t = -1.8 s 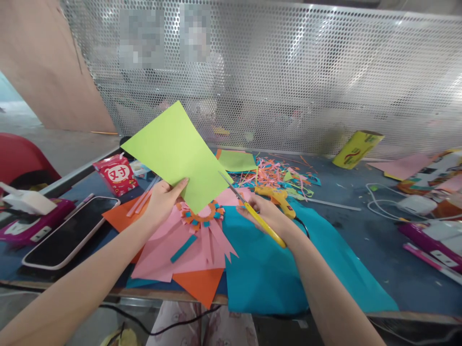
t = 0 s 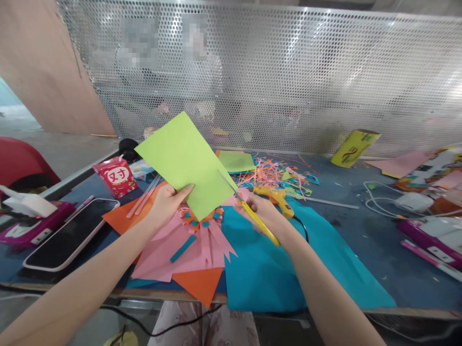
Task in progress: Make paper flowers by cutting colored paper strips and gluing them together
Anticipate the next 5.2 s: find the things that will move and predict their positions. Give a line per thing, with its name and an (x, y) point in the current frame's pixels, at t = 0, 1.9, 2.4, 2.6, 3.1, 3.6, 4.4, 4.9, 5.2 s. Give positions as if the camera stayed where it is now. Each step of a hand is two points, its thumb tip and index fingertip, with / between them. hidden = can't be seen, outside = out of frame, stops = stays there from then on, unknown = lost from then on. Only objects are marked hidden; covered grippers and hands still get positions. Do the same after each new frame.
lime green paper sheet: (186, 164) (193, 169) (197, 172) (196, 172) (200, 176) (204, 180) (207, 184) (212, 193) (205, 199)
left hand: (195, 186)/(198, 184) (202, 193)/(201, 193) (204, 195)/(200, 203) (204, 195)/(200, 203) (205, 198)/(203, 205) (209, 202)/(203, 209) (211, 205)/(204, 213) (204, 201)/(204, 196) (190, 181)/(190, 180)

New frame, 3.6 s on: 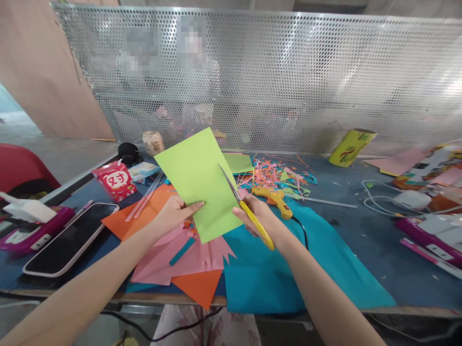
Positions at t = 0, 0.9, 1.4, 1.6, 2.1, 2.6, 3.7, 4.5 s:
lime green paper sheet: (202, 183) (205, 186) (210, 196) (203, 201) (202, 196) (204, 201) stops
left hand: (207, 204)/(202, 211) (209, 207)/(202, 216) (202, 203)/(203, 199) (187, 184)/(188, 183) (190, 190)/(186, 198) (194, 193)/(191, 201) (201, 198)/(204, 200) (206, 207)/(206, 212)

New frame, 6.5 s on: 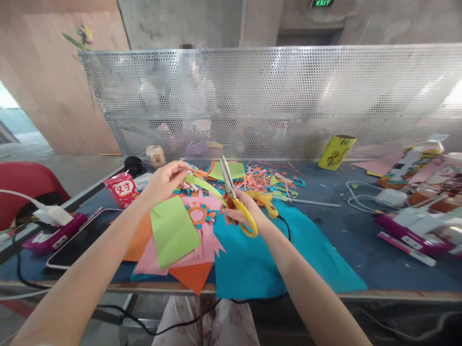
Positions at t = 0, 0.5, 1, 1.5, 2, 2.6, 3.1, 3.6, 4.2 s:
yellow-handled scissors: (235, 200) (228, 209) (237, 197) (233, 209) (232, 217) (229, 225) (231, 219) (236, 214) (235, 210)
lime green paper strip: (204, 186) (208, 198) (183, 183) (172, 176) (185, 184) (197, 206) (194, 172) (210, 194) (201, 197)
left hand: (191, 173)/(191, 171) (206, 191)/(206, 197) (188, 181)/(185, 186) (174, 172)/(172, 175) (190, 184)/(189, 189) (208, 193)/(206, 199) (192, 182)/(195, 188) (201, 203)/(204, 208) (200, 199)/(201, 201)
right hand: (220, 210)/(229, 201) (222, 214)/(227, 206) (223, 202)/(232, 200) (221, 216)/(232, 210) (220, 225)/(233, 218) (219, 231)/(231, 223) (222, 224)/(236, 219) (224, 217)/(238, 213) (223, 213)/(239, 212)

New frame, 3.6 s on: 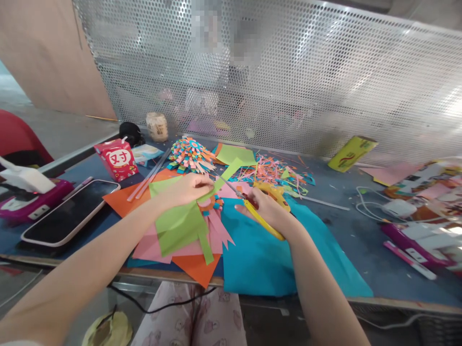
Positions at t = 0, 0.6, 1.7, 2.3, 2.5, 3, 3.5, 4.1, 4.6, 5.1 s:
lime green paper strip: (222, 180) (212, 182) (207, 169) (208, 170) (209, 172) (212, 175) (214, 179) (213, 177) (213, 177) (214, 181)
left hand: (211, 188)/(213, 194) (212, 184)/(211, 186) (212, 171)/(207, 173) (213, 173)/(208, 176) (214, 175)/(209, 178) (216, 178)/(210, 181) (216, 182)/(212, 185) (216, 179)/(211, 181) (215, 180)/(211, 183) (219, 185)/(212, 187)

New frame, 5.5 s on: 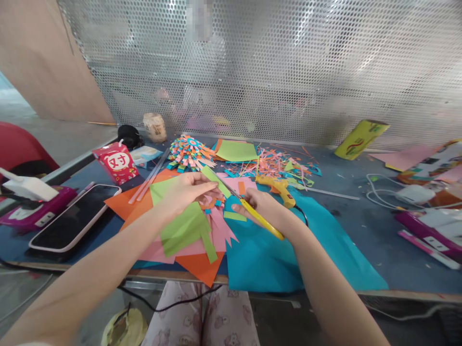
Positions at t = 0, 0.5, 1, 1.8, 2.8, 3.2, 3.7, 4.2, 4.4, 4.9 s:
yellow-handled scissors: (246, 205) (246, 205) (245, 204) (256, 189) (274, 174) (265, 178) (263, 180) (248, 198) (244, 204) (245, 205)
lime green paper strip: (216, 182) (219, 185) (223, 190) (205, 214) stops
short lime green paper piece: (235, 216) (235, 216) (235, 216) (235, 216) (235, 216) (235, 216) (220, 193) (202, 163) (198, 163) (202, 168)
left hand: (220, 184)/(214, 187) (224, 188)/(218, 191) (227, 193)/(222, 197) (224, 197)/(216, 198) unknown
right hand: (231, 207)/(247, 205) (228, 208)/(247, 206) (227, 208)/(247, 206) (240, 189)/(258, 190) (263, 168)/(271, 179) (252, 174)/(267, 182) (251, 175)/(264, 183) (233, 199)/(246, 198) (229, 205)/(243, 203) (228, 207)/(245, 204)

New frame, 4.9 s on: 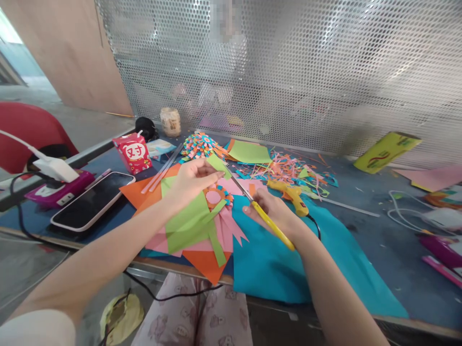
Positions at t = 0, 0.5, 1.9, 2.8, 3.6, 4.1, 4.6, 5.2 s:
yellow-handled scissors: (258, 208) (259, 208) (256, 208) (263, 196) (277, 185) (281, 184) (271, 187) (269, 187)
short lime green paper piece: (219, 165) (219, 165) (225, 174) (234, 199) (250, 212) stops
left hand: (227, 175)/(219, 174) (225, 174)/(214, 167) (229, 181)/(216, 169) (237, 207)/(231, 191) unknown
right hand: (240, 208)/(256, 207) (239, 208)/(258, 208) (240, 209)/(257, 208) (247, 194)/(264, 199) (267, 181)/(281, 190) (270, 177)/(284, 188) (261, 179)/(272, 190) (259, 182)/(272, 192)

